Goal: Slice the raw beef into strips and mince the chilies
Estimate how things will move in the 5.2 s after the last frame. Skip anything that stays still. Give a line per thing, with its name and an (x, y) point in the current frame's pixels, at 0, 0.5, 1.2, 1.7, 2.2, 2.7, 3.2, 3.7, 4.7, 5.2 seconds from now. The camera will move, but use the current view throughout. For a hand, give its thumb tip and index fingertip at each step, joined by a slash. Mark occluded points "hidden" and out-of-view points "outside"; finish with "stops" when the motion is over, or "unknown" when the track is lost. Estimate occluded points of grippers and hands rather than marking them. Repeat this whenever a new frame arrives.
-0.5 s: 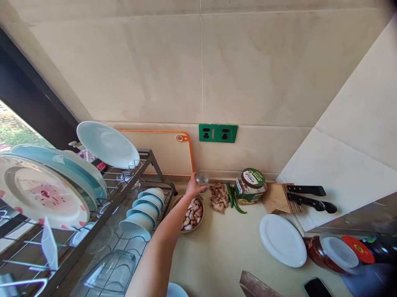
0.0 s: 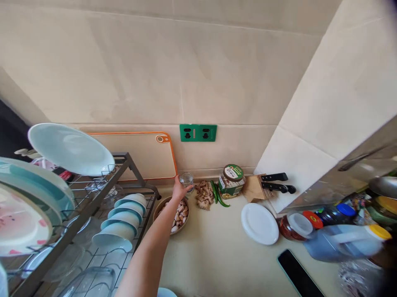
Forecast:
dark brown cutting board: hidden hidden outside outside outside (260, 296) (261, 287) stops
black smartphone: (299, 275) (299, 275) (306, 281) (314, 280) (322, 287) stops
white paper plate: (259, 224) (259, 224) (259, 224) (259, 224) (259, 223) (258, 222) (254, 219) (246, 216) (222, 293) (233, 287)
left hand: (192, 186)/(180, 175) (235, 260)/(236, 243) outside outside (259, 255)/(243, 254) (249, 246)/(238, 250) (239, 234)/(235, 230) (235, 216)/(231, 217) outside outside

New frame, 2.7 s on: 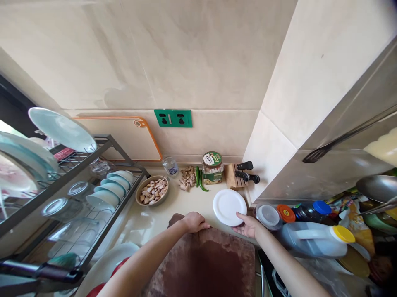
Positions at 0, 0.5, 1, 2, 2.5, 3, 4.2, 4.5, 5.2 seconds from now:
white paper plate: (230, 207) (226, 204) (218, 200) (167, 254) (178, 252) (200, 213) (216, 196) stops
left hand: (211, 225)/(203, 227) (206, 214)/(205, 211) (207, 199)/(205, 199) (155, 266)/(148, 256) (165, 263)/(156, 257) (188, 217)/(182, 214) (208, 194)/(203, 193) (207, 194)/(201, 193) outside
right hand: (235, 213)/(235, 215) (231, 209)/(233, 211) (226, 202)/(227, 205) (229, 219)/(231, 214) (229, 207)/(229, 202) (232, 198)/(234, 195) (229, 194)/(227, 198) (228, 192)/(226, 197) (234, 195)/(235, 196)

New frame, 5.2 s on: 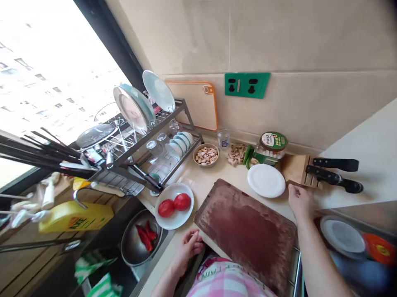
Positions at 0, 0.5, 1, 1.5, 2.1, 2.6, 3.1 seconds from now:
clear plastic bag: outside outside outside outside outside outside (252, 255)
left hand: (198, 229)/(198, 229) (212, 251)/(211, 244) (233, 288)/(232, 275) outside outside outside (230, 293)/(238, 269)
right hand: (288, 189)/(288, 190) outside outside outside outside unknown

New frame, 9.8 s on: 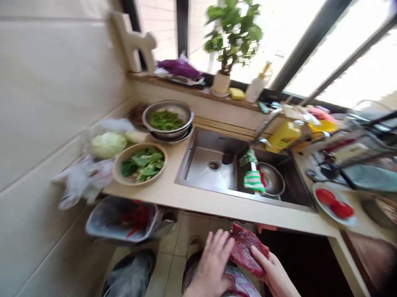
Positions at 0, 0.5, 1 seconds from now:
piece of raw beef: (248, 249) outside outside
left hand: (226, 274)/(224, 241) outside/(365, 290) outside
right hand: (255, 245)/(249, 245) outside outside

